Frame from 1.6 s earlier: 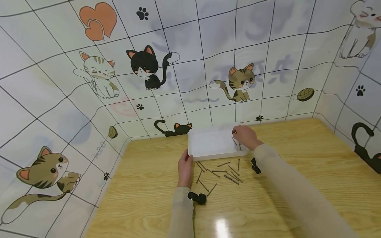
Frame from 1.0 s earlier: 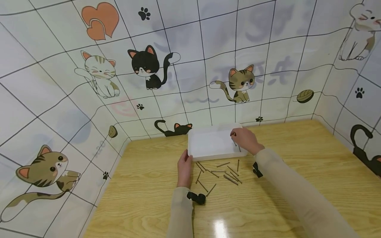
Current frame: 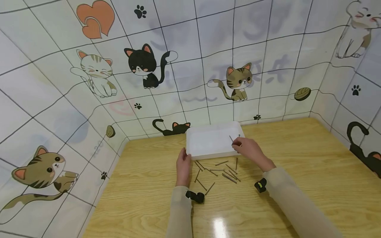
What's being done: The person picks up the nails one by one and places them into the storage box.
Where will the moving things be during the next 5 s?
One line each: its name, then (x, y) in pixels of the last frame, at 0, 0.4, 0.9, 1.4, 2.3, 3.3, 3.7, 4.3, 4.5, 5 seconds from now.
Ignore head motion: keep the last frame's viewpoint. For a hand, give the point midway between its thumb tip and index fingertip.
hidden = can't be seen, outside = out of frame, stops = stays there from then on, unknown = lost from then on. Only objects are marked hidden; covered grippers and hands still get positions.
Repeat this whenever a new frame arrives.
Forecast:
dark metal nail: (236, 163) (236, 163) (236, 163) (235, 167) (238, 167) (239, 162) (242, 159) stops
right hand: (235, 147) (236, 157) (235, 159) (234, 165) (240, 164) (246, 167) (245, 162) (244, 161) (242, 161) (239, 158)

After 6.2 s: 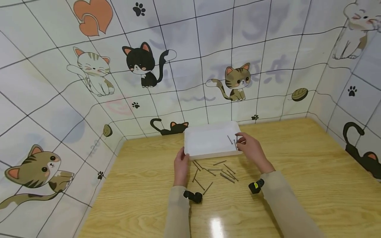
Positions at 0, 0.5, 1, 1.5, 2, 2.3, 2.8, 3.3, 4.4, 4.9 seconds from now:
dark metal nail: (239, 141) (237, 138) (233, 138) (230, 139) (229, 140) (229, 139) (229, 140) (230, 140) hidden hidden

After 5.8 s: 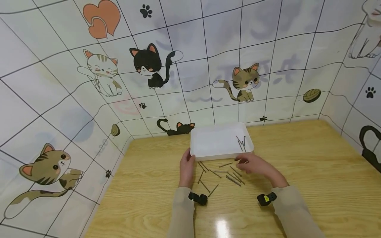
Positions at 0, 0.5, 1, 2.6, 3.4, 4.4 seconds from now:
dark metal nail: (236, 171) (236, 171) (234, 170) hidden (237, 168) (242, 151)
right hand: (238, 162) (236, 170) (235, 174) unknown

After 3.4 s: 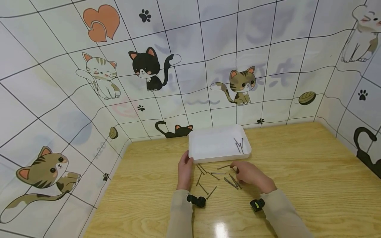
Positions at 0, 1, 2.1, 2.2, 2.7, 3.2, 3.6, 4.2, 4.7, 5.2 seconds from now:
dark metal nail: (235, 170) (240, 152) (234, 139) (233, 138) (234, 138) (233, 137) (233, 138) (233, 138) hidden hidden
right hand: (237, 171) (237, 151) (234, 139) (234, 139) (235, 140) (235, 139) (236, 139) (237, 139) (236, 138) (232, 136)

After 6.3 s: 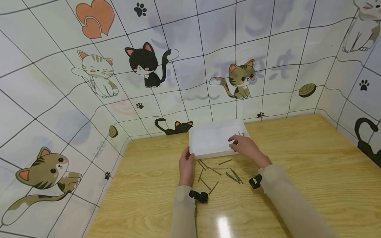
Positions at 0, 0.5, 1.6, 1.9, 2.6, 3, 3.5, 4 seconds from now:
right hand: (231, 143) (229, 157) (230, 169) (230, 171) stops

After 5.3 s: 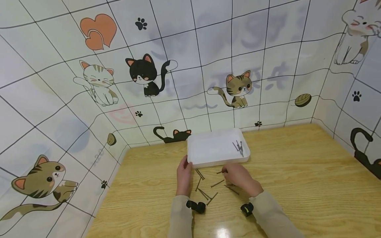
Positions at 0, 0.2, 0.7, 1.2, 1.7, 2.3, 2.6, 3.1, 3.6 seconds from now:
dark metal nail: hidden hidden (227, 168) (229, 164) (235, 148) (232, 145) stops
right hand: (225, 174) (226, 172) (226, 169) (228, 162) (233, 148) stops

